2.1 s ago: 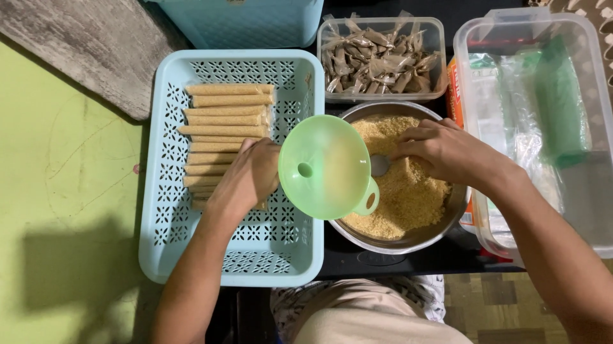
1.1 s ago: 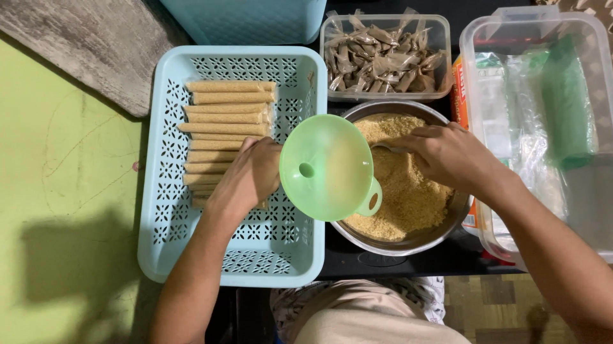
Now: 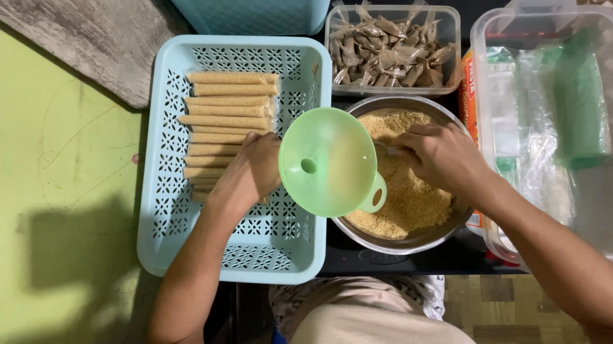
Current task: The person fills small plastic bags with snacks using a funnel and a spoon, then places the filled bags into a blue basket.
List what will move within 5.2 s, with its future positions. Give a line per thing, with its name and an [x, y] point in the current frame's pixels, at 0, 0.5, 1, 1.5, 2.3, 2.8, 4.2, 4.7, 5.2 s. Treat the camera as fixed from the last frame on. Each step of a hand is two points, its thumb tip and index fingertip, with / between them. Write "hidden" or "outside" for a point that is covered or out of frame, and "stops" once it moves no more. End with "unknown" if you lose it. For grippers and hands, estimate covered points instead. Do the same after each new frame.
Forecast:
gray measuring spoon: [389, 150] [404, 132] [359, 142] [395, 125] [390, 153] [401, 140] [403, 123] [390, 150] [404, 134]
right hand: [393, 152]/[392, 145] [426, 135]/[413, 136] [398, 148]/[379, 143] [420, 131]/[412, 125] [403, 156]/[396, 151] [421, 146]/[407, 141] [431, 129]/[417, 124] [403, 154]/[393, 148] [432, 141]/[415, 131]

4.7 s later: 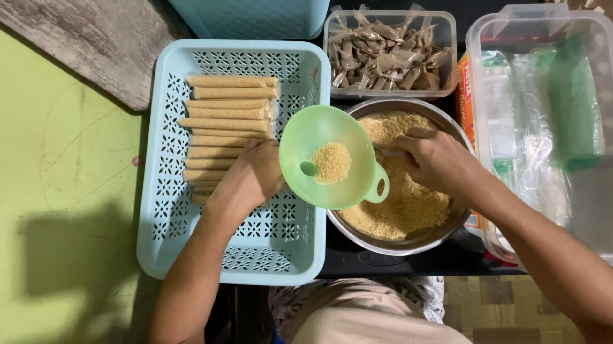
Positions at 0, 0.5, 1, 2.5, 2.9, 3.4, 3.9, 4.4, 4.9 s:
gray measuring spoon: [388, 152] [402, 136] [406, 142] [381, 119] [393, 139] [400, 120] [397, 111] [396, 144] [398, 142]
right hand: [401, 156]/[391, 150] [429, 142]/[413, 132] [431, 141]/[411, 139] [416, 125]/[409, 128] [416, 139]/[396, 135] [421, 130]/[415, 121] [435, 117]/[423, 112] [403, 137]/[400, 130] [391, 175]/[374, 170]

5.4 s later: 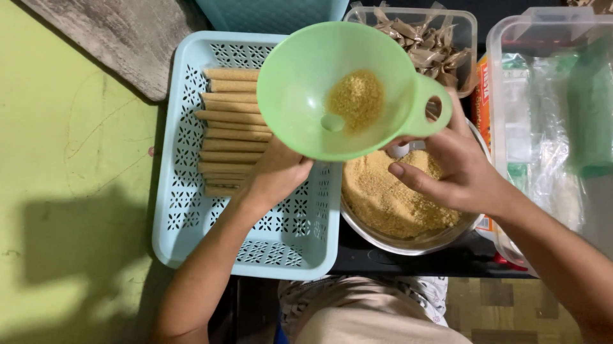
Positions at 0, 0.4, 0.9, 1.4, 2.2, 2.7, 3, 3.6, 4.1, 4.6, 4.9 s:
green plastic funnel: [337, 93] [308, 109] [297, 81] [267, 60] [287, 64] [275, 59] [260, 53] [314, 84] [345, 140] [361, 106] [338, 90]
narrow clear plastic bag: hidden hidden hidden [309, 140] [311, 146] [303, 155] [314, 153] hidden hidden hidden hidden
left hand: [322, 153]/[326, 148] [310, 147]/[316, 141] [298, 147]/[307, 139] [306, 127]/[312, 145] [307, 131]/[312, 151] [307, 131]/[301, 140] [300, 129]/[301, 106] [296, 140]/[303, 132] [326, 144]/[330, 129] [329, 143]/[331, 122] [327, 146]/[327, 121]
right hand: [396, 170]/[390, 152] [376, 189]/[364, 154] [353, 167]/[338, 153] [318, 184]/[302, 158] [322, 183]/[303, 170] [314, 200]/[299, 186] [321, 192]/[311, 185] [322, 187]/[307, 174] [331, 187]/[338, 165] [337, 177]/[342, 151] [339, 167]/[332, 154]

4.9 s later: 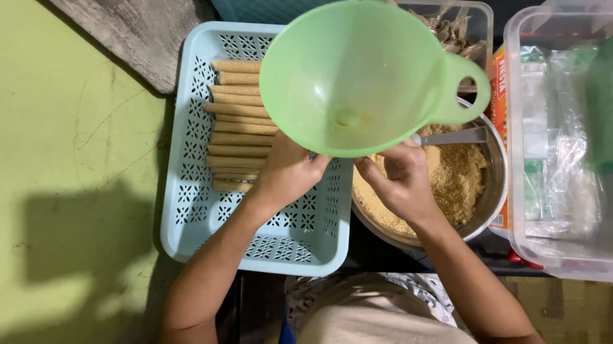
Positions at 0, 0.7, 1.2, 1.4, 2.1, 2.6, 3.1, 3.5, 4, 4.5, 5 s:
green plastic funnel: [354, 79] [294, 59] [323, 40] [325, 59] [320, 52] [314, 50] [391, 99] [423, 104] [438, 155] [442, 149] [444, 152]
narrow clear plastic bag: hidden [318, 142] [316, 153] [322, 152] [320, 148] [327, 156] [338, 159] [346, 161] [347, 150] stops
left hand: [341, 137]/[343, 112] [309, 132]/[311, 108] [321, 125]/[327, 86] [323, 128]/[328, 93] [322, 130]/[325, 98] [324, 133]/[331, 102] [327, 147]/[324, 167] [353, 171]/[358, 148] [345, 152]/[346, 141] [342, 149]/[342, 140] [347, 153]/[341, 142]
right hand: [354, 159]/[347, 146] [344, 172]/[316, 162] [339, 177]/[316, 169] [335, 177]/[314, 169] [336, 176]/[314, 164] [338, 177]/[318, 169] [461, 153]/[472, 148] [492, 129]/[506, 127] [497, 142]/[492, 133] [492, 139]/[484, 123] [403, 142]/[397, 134]

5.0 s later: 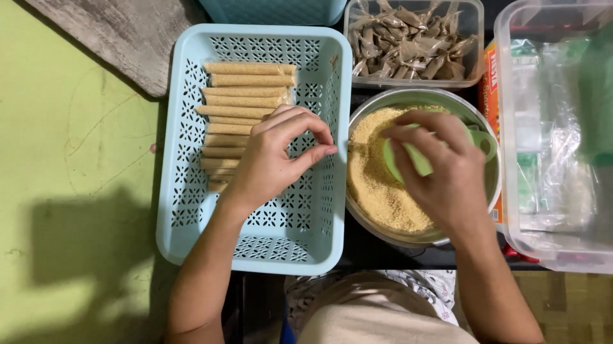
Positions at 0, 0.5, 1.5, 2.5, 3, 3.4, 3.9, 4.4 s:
narrow clear plastic bag: [336, 150] [332, 155] [332, 133] [332, 142] [316, 152] [303, 148] [304, 138] [313, 147]
left hand: [337, 153]/[331, 143] [336, 156]/[329, 150] [315, 166]/[319, 164] [335, 189]/[333, 102] [312, 208]/[316, 86] [322, 200]/[317, 87] [323, 192]/[319, 87] [330, 191]/[324, 93]
right hand: [394, 141]/[387, 132] [332, 184]/[321, 164] [359, 137]/[342, 108] [368, 133]/[350, 121] [323, 170]/[303, 155] [312, 177]/[293, 155] [311, 178]/[293, 151] [333, 171]/[317, 143]

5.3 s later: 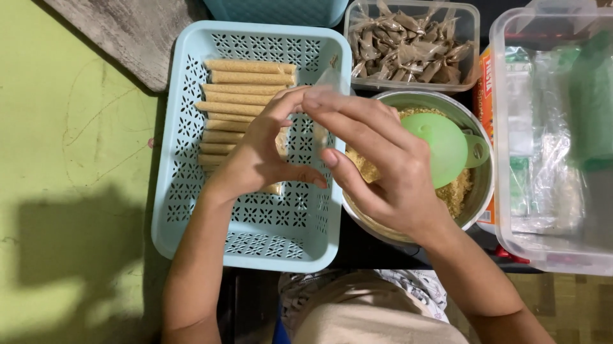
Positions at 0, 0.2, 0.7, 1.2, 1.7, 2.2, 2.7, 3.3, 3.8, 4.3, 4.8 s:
narrow clear plastic bag: [323, 122] [306, 122] [305, 133] [323, 111] [323, 128] [311, 136] [304, 128] [315, 134] [324, 131] [323, 131] [331, 124]
left hand: [331, 182]/[327, 87] [331, 178]/[329, 92] [333, 180]/[328, 91] [326, 177]/[320, 88] [329, 179]/[326, 92] [333, 179]/[326, 92] [329, 176]/[333, 97] [330, 181]/[328, 97] [331, 181]/[327, 95] [330, 185]/[330, 97] [326, 163]/[334, 120]
right hand: [323, 148]/[311, 109] [313, 163]/[302, 134] [316, 155]/[300, 126] [355, 133]/[345, 87] [338, 155]/[327, 118] [333, 152]/[317, 125] [315, 174]/[300, 140] [328, 160]/[309, 139] [342, 142]/[328, 115] [354, 144]/[340, 117] [370, 115]/[353, 89]

